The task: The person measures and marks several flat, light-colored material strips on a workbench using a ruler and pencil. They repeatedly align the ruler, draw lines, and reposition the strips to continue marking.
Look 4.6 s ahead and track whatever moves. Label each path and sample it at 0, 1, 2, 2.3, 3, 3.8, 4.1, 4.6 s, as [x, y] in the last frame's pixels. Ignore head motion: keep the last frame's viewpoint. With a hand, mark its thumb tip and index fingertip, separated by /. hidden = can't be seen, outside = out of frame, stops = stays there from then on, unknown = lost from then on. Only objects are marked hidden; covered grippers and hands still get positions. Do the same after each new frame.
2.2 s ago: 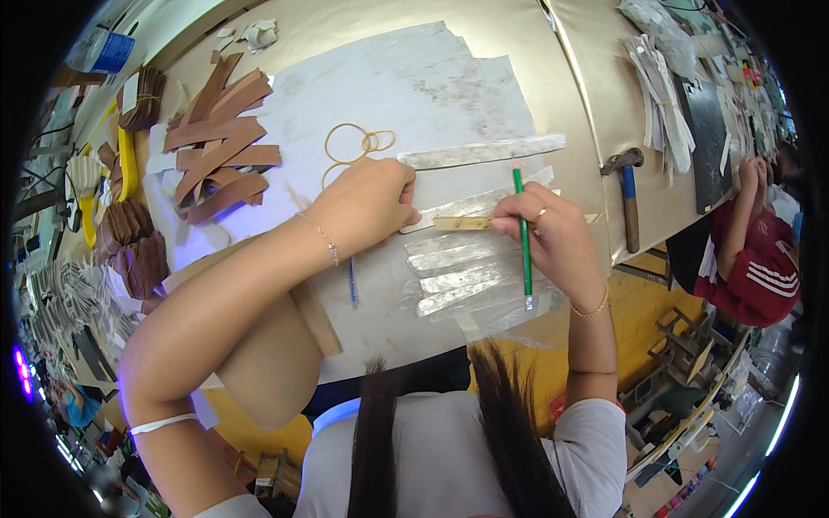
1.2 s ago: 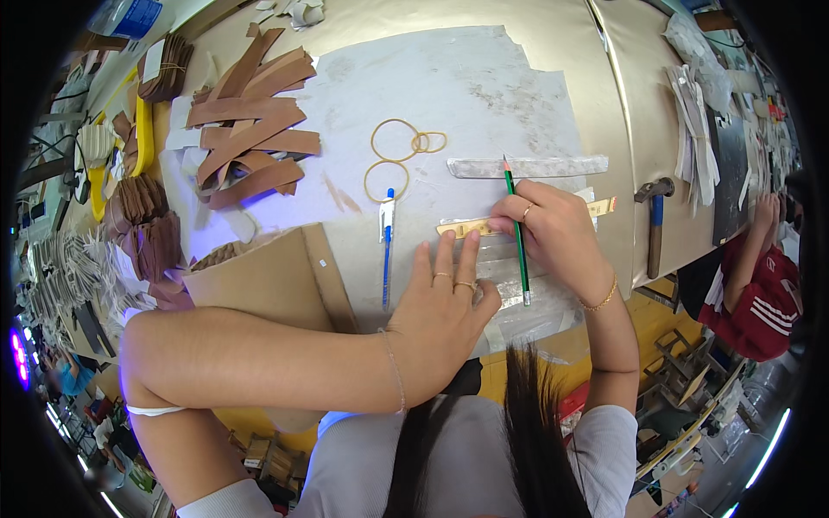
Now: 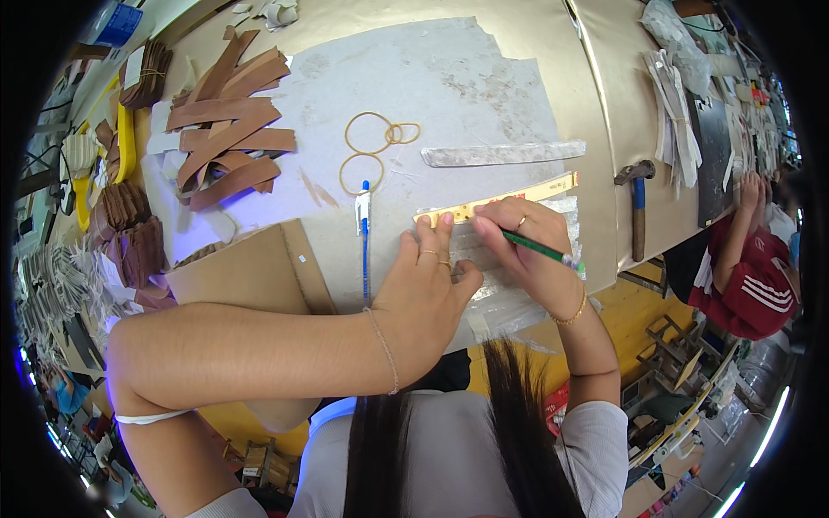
green pencil: [531, 245] [525, 212] [529, 171] [560, 174] [551, 182] [514, 174] [515, 175] [504, 174]
yellow ruler template: [500, 205] [500, 197] [521, 159] [512, 154] [514, 154] [523, 158] stops
silvery material strip: [504, 154] [504, 154] [504, 154] [504, 154] [504, 154] [505, 151] [505, 155] [489, 171]
left hand: [436, 296]/[453, 261] [474, 299]/[491, 275] [455, 238]/[485, 202] [443, 235]/[476, 204] [447, 239]/[477, 205] [448, 137]/[458, 123] [451, 131]/[452, 121] [458, 131]/[457, 110]
right hand: [474, 223]/[483, 222] [497, 198]/[498, 192] [502, 156]/[506, 145] [512, 149]/[512, 128] [499, 158]/[493, 155] [496, 168]/[493, 153] [500, 174]/[491, 155] [485, 180]/[485, 169]

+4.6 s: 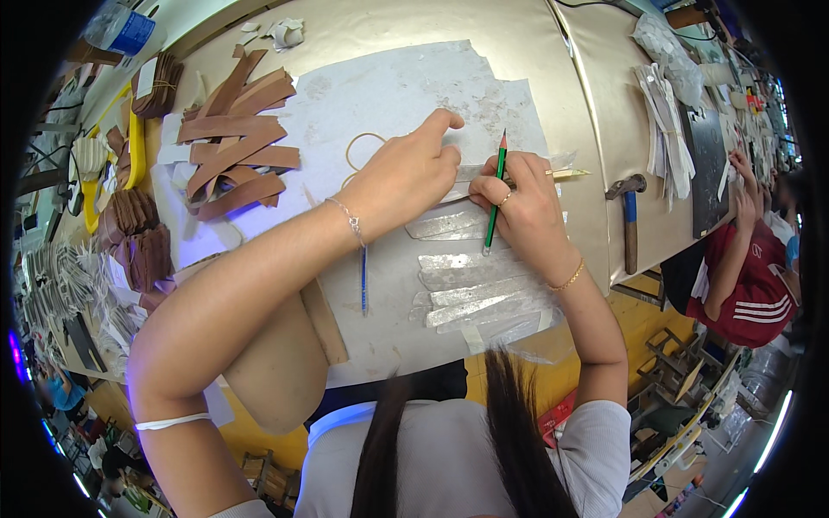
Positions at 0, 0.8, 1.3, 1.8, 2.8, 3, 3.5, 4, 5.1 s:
green pencil: [496, 192] [499, 249] [493, 171] [492, 164] [504, 176] [501, 174] [565, 185] [532, 187] [496, 192]
yellow ruler template: [518, 179] [492, 244] [509, 174] [509, 172] [507, 165] [504, 164] [499, 164] [501, 164] [516, 184]
silvery material strip: [482, 189] [474, 220] stops
left hand: [451, 151]/[452, 131] [443, 122]/[448, 100] [451, 258]/[470, 230] [457, 249]/[478, 216] [457, 246]/[476, 211] [455, 244]/[475, 207] [453, 251]/[472, 210] [452, 247]/[468, 209] [436, 162]/[436, 151]
right hand: [478, 197]/[477, 187] [466, 269]/[468, 235] [468, 189]/[473, 165] [468, 189]/[475, 167] [489, 174]/[481, 160] [491, 172]/[479, 160] [503, 171]/[493, 159] [481, 176]/[481, 173] [478, 187]/[478, 176]

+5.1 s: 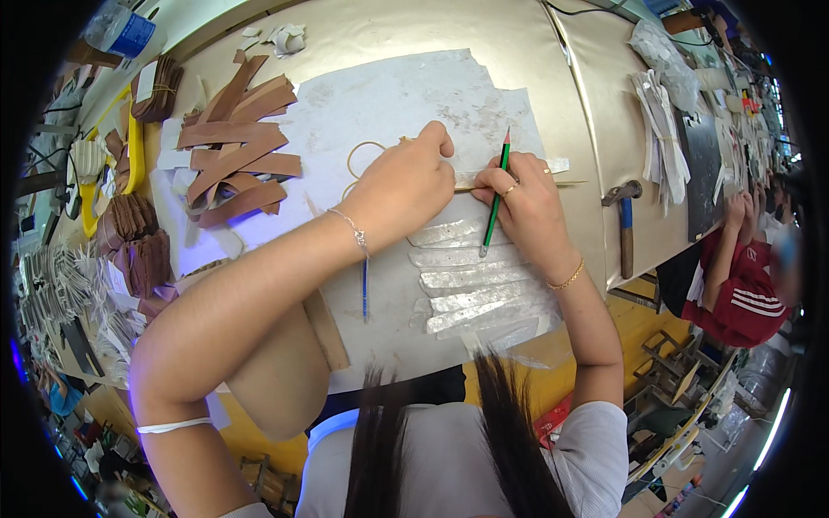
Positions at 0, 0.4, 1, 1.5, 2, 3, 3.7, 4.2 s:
green pencil: [496, 194] [483, 187] [590, 249] [534, 192] [470, 173] [533, 177] [540, 181] [520, 179]
yellow ruler template: [516, 186] [510, 172] [566, 230] [563, 190] [503, 164] [493, 163] stops
silvery material strip: [487, 174] [488, 194] [493, 215] [493, 215] hidden hidden hidden hidden
silvery material strip: hidden [501, 162] [497, 162] [485, 166] stops
left hand: [437, 165]/[437, 154] [442, 149]/[436, 143] [462, 140]/[439, 134] [483, 150]/[472, 130] [449, 268]/[455, 248] [437, 253]/[445, 225] stops
right hand: [478, 190]/[478, 179] [474, 189]/[457, 177] [539, 244]/[543, 226] [506, 188]/[508, 183] [448, 173]/[454, 172] [484, 152]/[477, 118] [486, 169]/[483, 169] [474, 175]/[476, 174]

